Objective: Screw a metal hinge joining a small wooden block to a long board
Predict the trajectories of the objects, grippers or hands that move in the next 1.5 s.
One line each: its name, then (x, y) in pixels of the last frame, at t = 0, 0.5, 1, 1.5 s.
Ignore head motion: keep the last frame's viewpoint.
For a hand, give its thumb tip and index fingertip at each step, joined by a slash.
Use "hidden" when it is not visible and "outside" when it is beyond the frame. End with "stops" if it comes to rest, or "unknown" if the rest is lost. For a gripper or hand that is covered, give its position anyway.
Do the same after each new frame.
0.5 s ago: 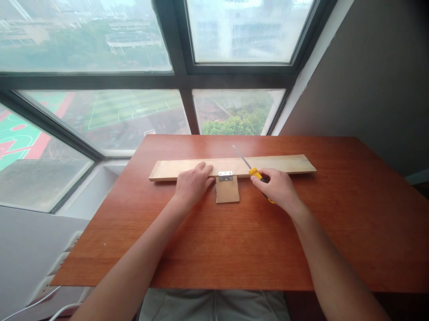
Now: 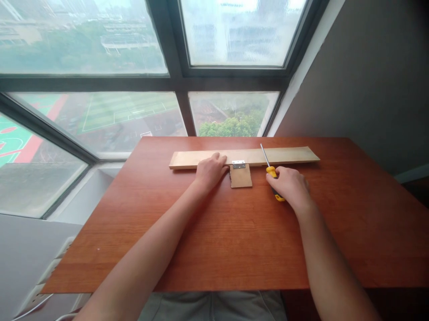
left hand: (227, 168)/(223, 165) (231, 166)/(230, 158) (224, 173)/(226, 169) (224, 182)/(228, 181)
right hand: (269, 175)/(274, 179) (267, 175)/(274, 176) (265, 173)/(269, 174) (264, 172)/(268, 170)

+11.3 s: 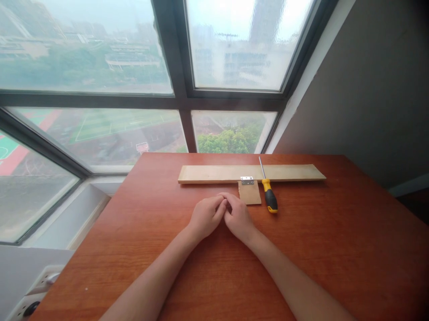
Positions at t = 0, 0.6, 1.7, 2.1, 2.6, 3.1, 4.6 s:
long wooden board with hinged block: (252, 173) (252, 173) (252, 173) (252, 173) (252, 173) (252, 173) (232, 194)
yellow and black screwdriver: (267, 185) (267, 185) (267, 185) (267, 185) (267, 185) (266, 184) (276, 196)
left hand: (225, 202)/(223, 212) (225, 202)/(222, 212) (225, 202)/(222, 212) (225, 202)/(221, 212) (225, 203)/(221, 213) (227, 203)/(228, 201) (218, 209)/(222, 201)
right hand: (225, 204)/(216, 199) (224, 205)/(215, 199) (225, 205)/(215, 199) (224, 205)/(215, 199) (225, 206)/(215, 198) (263, 190)/(267, 178) (292, 189)/(300, 180)

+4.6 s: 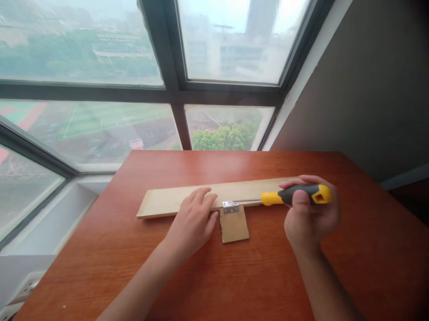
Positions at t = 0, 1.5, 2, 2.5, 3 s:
yellow and black screwdriver: (276, 198) (231, 197) (231, 195) (240, 193) (240, 194)
left hand: (214, 210)/(218, 201) (224, 212)/(222, 215) (224, 212)/(224, 215) (227, 214)/(227, 217) (228, 217)/(227, 219)
right hand: (294, 191)/(303, 181) (234, 192)/(234, 178) (227, 174)/(239, 174) (240, 170)/(246, 165) (247, 173)/(240, 161)

